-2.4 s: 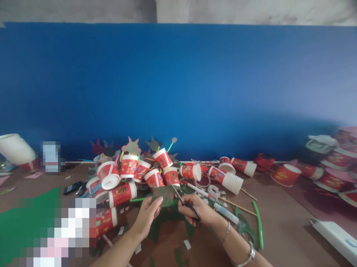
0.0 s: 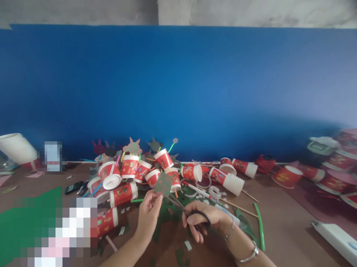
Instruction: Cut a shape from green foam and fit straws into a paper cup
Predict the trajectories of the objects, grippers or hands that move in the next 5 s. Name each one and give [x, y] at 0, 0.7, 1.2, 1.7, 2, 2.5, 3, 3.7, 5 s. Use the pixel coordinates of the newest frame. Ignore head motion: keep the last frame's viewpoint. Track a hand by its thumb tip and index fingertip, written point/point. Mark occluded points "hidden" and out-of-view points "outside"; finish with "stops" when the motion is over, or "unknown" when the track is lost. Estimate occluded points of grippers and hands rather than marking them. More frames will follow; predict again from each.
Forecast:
small dark green foam piece: [163, 185] [169, 189] stops
left hand: [163, 195]/[162, 199] [168, 198]/[166, 208] stops
right hand: [187, 220]/[185, 228] [182, 222]/[180, 225] [178, 223]/[177, 224] stops

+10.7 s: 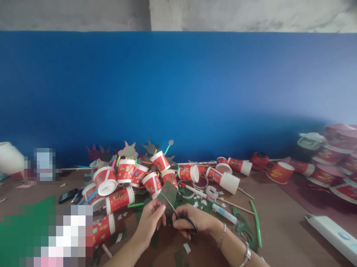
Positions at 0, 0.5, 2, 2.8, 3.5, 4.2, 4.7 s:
left hand: [167, 204]/[165, 210] [167, 204]/[165, 212] [167, 204]/[167, 211] [169, 203]/[169, 216] stops

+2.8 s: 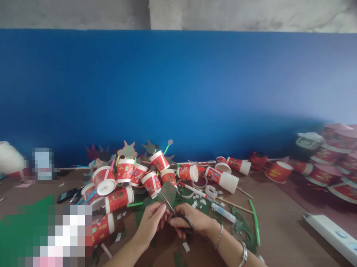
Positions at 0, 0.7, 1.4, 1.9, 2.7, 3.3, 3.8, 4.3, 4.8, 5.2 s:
left hand: [168, 203]/[169, 215] [167, 204]/[168, 216] [167, 204]/[167, 217] [168, 205]/[168, 218] [167, 205]/[167, 218] [166, 206]/[164, 218] [164, 207]/[161, 221] [170, 205]/[166, 214] [164, 200]/[161, 208] [164, 201]/[162, 208]
right hand: [170, 224]/[172, 227] [170, 223]/[175, 228] [172, 225]/[177, 229] [171, 224]/[177, 229] [172, 225]/[177, 229] [172, 225]/[179, 230] [174, 226]/[179, 229] [167, 214]/[172, 217] [162, 224]/[165, 222] [162, 224]/[166, 222]

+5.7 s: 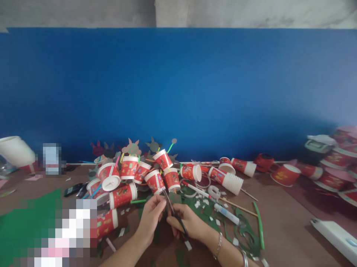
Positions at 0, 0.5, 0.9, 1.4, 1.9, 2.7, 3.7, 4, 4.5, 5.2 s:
black-handled scissors: [173, 211] [174, 210] [174, 211] [174, 211] [174, 212] [175, 211] [180, 201] [180, 201] [173, 209] [173, 212]
left hand: [167, 199]/[165, 206] [167, 199]/[164, 207] [167, 198]/[164, 207] [168, 200]/[165, 207] [168, 200]/[165, 207] [168, 202]/[164, 208] [173, 206]/[170, 209] [174, 207]/[172, 209] [166, 196]/[165, 202] [167, 198]/[163, 208]
right hand: [165, 220]/[169, 220] [167, 218]/[171, 221] [166, 219]/[172, 221] [166, 221]/[171, 222] [168, 221]/[172, 221] [168, 219]/[172, 222] [171, 205]/[174, 209] [171, 206]/[175, 208] [166, 219]/[169, 220] [163, 222]/[168, 221]

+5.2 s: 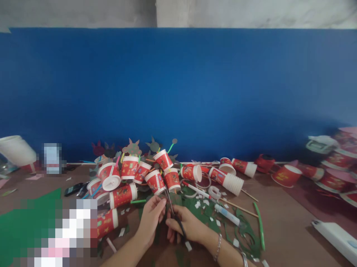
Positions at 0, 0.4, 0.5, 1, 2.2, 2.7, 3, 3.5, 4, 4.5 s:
black-handled scissors: [173, 212] [173, 212] [173, 212] [173, 212] [173, 212] [173, 211] [178, 206] [175, 210] [175, 209] [179, 207]
left hand: [167, 198]/[163, 208] [167, 199]/[163, 207] [167, 198]/[163, 207] [167, 198]/[163, 208] [167, 199]/[163, 207] [167, 199]/[163, 208] [167, 199]/[166, 203] stops
right hand: [163, 223]/[168, 221] [163, 222]/[167, 221] [163, 222]/[167, 221] [163, 221]/[167, 221] [164, 222]/[168, 221] [164, 221]/[168, 221] [169, 213]/[174, 215] [168, 217]/[171, 217] [167, 217]/[172, 219] [173, 211]/[176, 213]

